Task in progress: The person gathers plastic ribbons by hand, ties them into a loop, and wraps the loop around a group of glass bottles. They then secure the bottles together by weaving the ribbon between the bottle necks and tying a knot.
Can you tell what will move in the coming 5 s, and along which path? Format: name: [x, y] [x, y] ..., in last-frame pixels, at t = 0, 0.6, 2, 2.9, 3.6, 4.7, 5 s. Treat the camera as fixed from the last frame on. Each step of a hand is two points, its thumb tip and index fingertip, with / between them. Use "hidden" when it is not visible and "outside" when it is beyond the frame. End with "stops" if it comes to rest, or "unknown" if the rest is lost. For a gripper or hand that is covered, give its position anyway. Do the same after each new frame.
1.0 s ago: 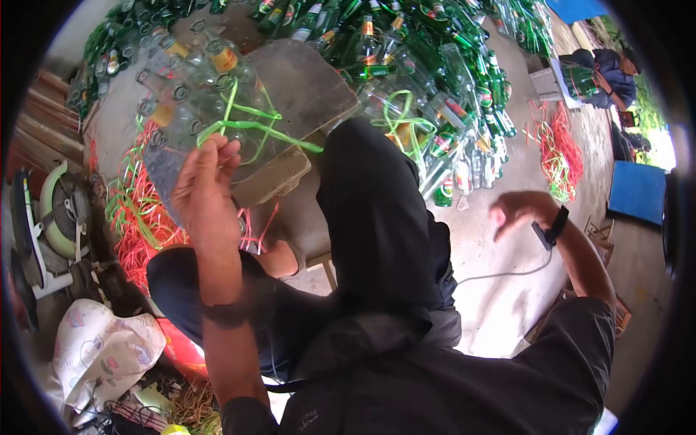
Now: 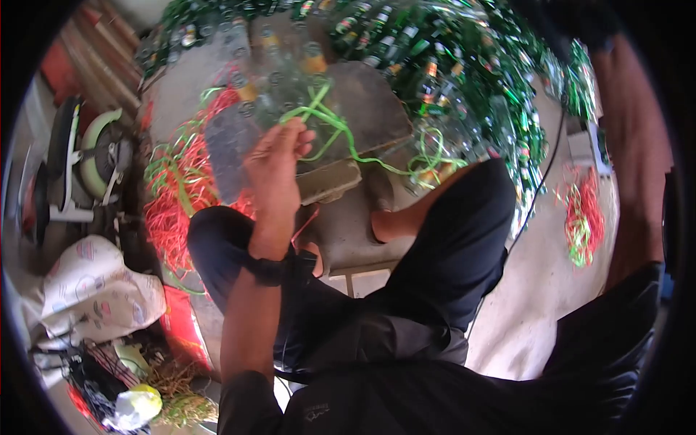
green plastic ribbon: [324, 115] [316, 110] [285, 125] [299, 128] [302, 128] [311, 122] [308, 121]
left hand: [290, 123]/[295, 120] [292, 125]/[301, 121] [257, 140]/[269, 133] [260, 131]/[273, 127] [264, 125]/[277, 120] [308, 121]/[288, 109] [307, 120]/[286, 108]
right hand: [415, 15]/outside [337, 135]/[347, 136] [227, 40]/[233, 39] [256, 31]/[268, 34] [307, 24]/[310, 33] [330, 66]/[325, 41] [325, 65]/[324, 43]

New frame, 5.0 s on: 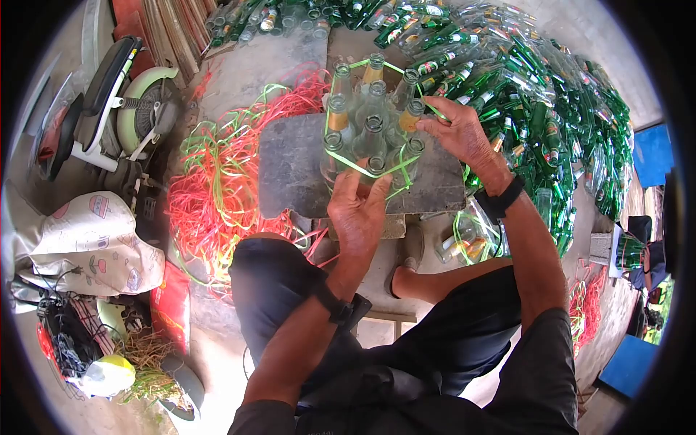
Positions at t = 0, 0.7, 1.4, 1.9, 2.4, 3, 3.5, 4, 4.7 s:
left hand: [388, 179]/[371, 159] [387, 179]/[369, 160] [385, 179]/[368, 162] [384, 182]/[366, 163] [382, 195]/[367, 180] [414, 169]/[397, 147] [409, 169]/[400, 147] [406, 167]/[403, 145] [415, 168]/[397, 146]
right hand: [420, 124]/[424, 99] [422, 126]/[427, 119] [429, 175]/[432, 174] [425, 178]/[428, 177] [426, 178]/[430, 176] [420, 182]/[427, 182] [420, 185]/[427, 188] [417, 184]/[424, 187] [403, 144]/[406, 144]

